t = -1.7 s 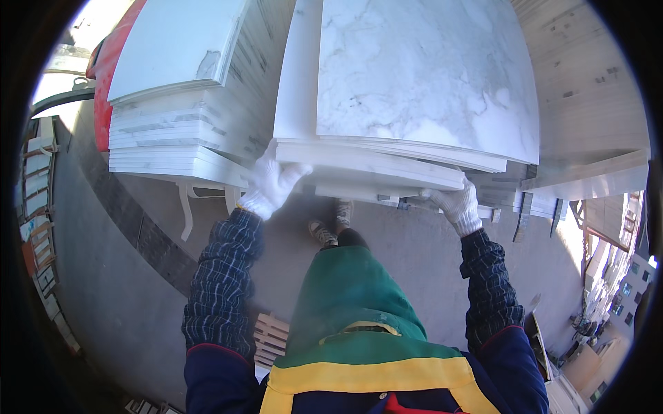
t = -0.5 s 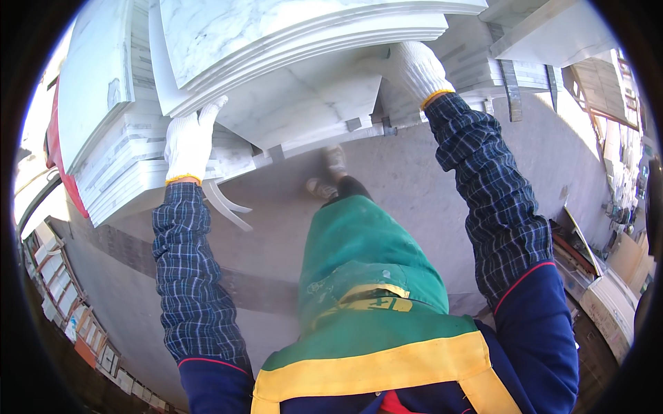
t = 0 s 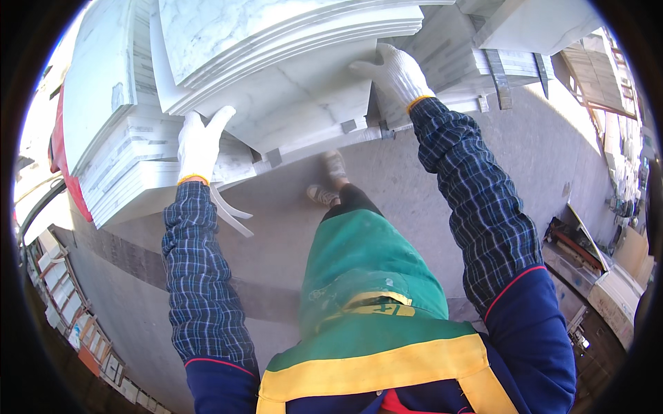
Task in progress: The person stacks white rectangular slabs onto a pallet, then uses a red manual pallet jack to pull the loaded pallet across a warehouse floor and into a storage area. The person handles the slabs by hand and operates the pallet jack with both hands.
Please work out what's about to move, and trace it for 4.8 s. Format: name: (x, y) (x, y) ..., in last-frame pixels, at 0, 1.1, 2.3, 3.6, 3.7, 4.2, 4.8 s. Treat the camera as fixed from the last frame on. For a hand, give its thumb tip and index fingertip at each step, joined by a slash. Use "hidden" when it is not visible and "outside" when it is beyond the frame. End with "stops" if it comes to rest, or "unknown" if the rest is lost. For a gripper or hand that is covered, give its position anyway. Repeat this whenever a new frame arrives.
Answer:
bundle of gray-veined marble slabs: (502, 67) (502, 67) (492, 86) (490, 90) (500, 88) (485, 90) (479, 87)
left hand: (231, 107)/(210, 124) (353, 132)/(314, 116) (419, 108)/(384, 94) (423, 109)/(396, 86) (422, 116)/(403, 79) (427, 109)/(396, 82) (413, 109)/(379, 81)
right hand: (348, 66)/(369, 57) (436, 166)/(425, 152) (526, 75)/(520, 69) (531, 84)/(526, 76) (536, 84)/(526, 76) (535, 78)/(519, 78) (529, 70)/(517, 72)

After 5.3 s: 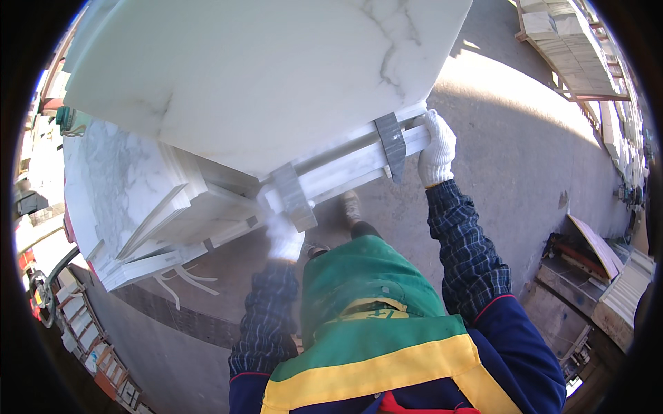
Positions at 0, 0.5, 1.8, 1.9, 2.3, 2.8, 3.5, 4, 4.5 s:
bundle of white marble slabs with branching veins: (275, 64) (275, 64) (275, 64) (275, 64) (275, 64) (275, 64) (275, 64) (309, 42) (299, 41)
left hand: (307, 200)/(265, 183) (285, 192)/(267, 179) (245, 172)/(252, 168) (242, 173)/(253, 173) (235, 181)/(234, 171) (239, 177)/(246, 164) (237, 264)/(251, 251) (179, 157)/(124, 118) (159, 34)/(119, 23)
right hand: (431, 115)/(417, 120) (433, 115)/(418, 122) (450, 97)/(420, 88) (444, 95)/(421, 84) (431, 93)/(431, 84) (440, 97)/(445, 87) (456, 78)/(461, 69) outside outside

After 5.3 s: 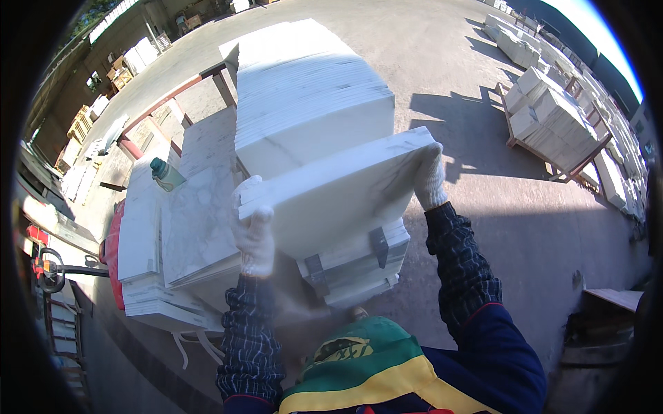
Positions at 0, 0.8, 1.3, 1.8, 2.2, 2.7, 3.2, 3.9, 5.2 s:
bundle of white marble slabs with branching veins: (340, 197) (351, 207) (345, 207) (336, 192) (341, 198) (335, 192) (335, 180) (328, 181) (328, 193)
left hand: (265, 205)/(248, 180) (283, 217)/(258, 195) (282, 230)/(256, 204) (269, 236)/(256, 207) (280, 236)/(258, 225) (265, 219)/(249, 207) (267, 206)/(256, 202) (256, 226)/(239, 216) (275, 265)/(266, 258)
right hand: (427, 148)/(411, 139) (462, 170)/(428, 152) (457, 169)/(425, 149) (442, 154)/(416, 145) (447, 167)/(433, 149) (445, 156)/(424, 148) (436, 150)/(415, 144) (433, 153)/(411, 147) (419, 198)/(403, 200)

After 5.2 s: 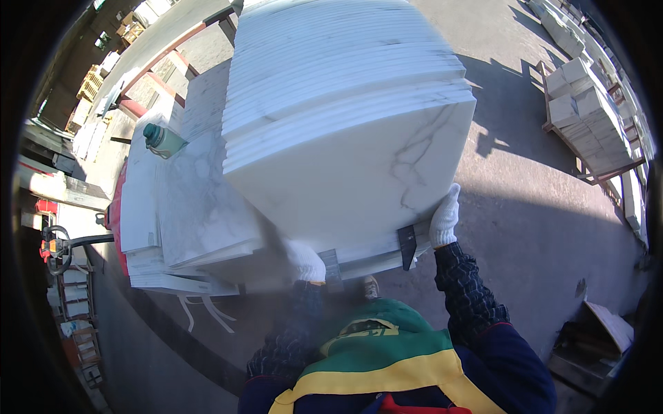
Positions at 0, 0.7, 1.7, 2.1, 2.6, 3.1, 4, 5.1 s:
bundle of white marble slabs with branching veins: (352, 171) (366, 184) stops
green water bottle: (164, 141) (164, 141) (164, 141) (164, 141) (189, 129) (164, 114) outside outside
left hand: (285, 235)/(276, 226) (301, 231)/(300, 219) (250, 386)/(254, 380) (233, 376)/(241, 373) (200, 352)/(207, 352) (195, 357)/(201, 355) (251, 291)/(254, 291) (489, 379)/(485, 374)
right hand: (455, 185)/(436, 180) (448, 196)/(469, 169) (242, 361)/(237, 351) (162, 172)/(182, 140) (179, 128)/(204, 105) (150, 113)/(172, 91) outside outside

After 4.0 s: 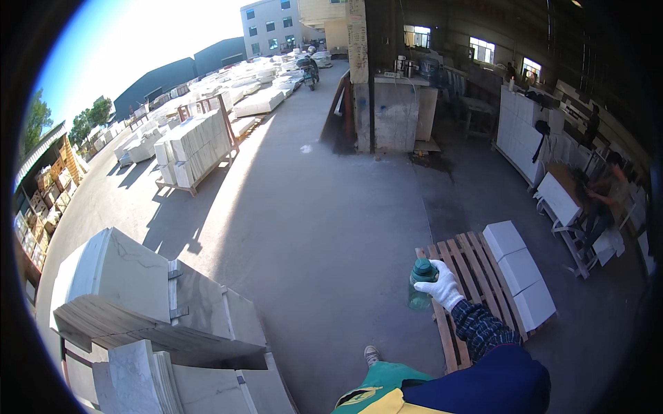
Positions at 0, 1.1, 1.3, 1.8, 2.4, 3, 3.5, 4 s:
green water bottle: (422, 284) (449, 193) (446, 160) (431, 99) (423, 77) (422, 77) hidden hidden
left hand: outside (344, 201)/(344, 207) (356, 194)/(356, 203) (354, 178)/(352, 183) (368, 158)/(367, 163) (379, 163)/(379, 169) (401, 196)/(402, 205) (431, 210)/(431, 215)
right hand: (415, 285)/(426, 263) (450, 186)/(461, 184) (445, 154)/(453, 152) (430, 93)/(436, 91) (421, 71)/(426, 72) (423, 73)/(434, 74) (377, 149)/(375, 153) (329, 190)/(324, 197)

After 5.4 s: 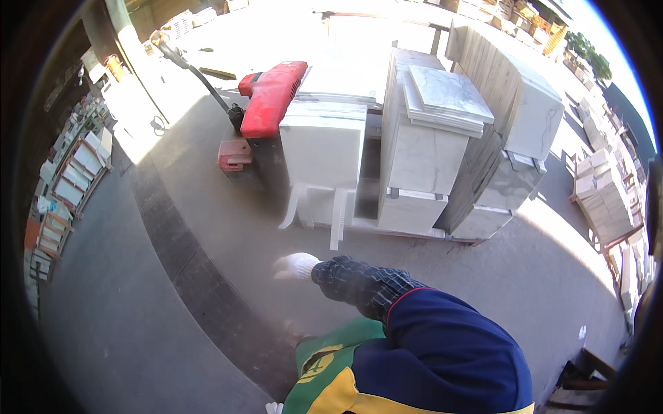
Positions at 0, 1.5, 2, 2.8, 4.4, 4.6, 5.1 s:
left hand: (265, 396)/(272, 394) (509, 230)/(501, 234) (529, 269)/(519, 274) (536, 269)/(528, 273) (232, 384)/(233, 379) (158, 314)/(165, 314) (118, 182)/(128, 182)
right hand: (280, 280)/(278, 269) (505, 346)/(499, 350) (540, 309)/(534, 311) (538, 305)/(532, 307) (197, 163)/(200, 158) (190, 100)/(200, 91) (189, 28)/(206, 27)

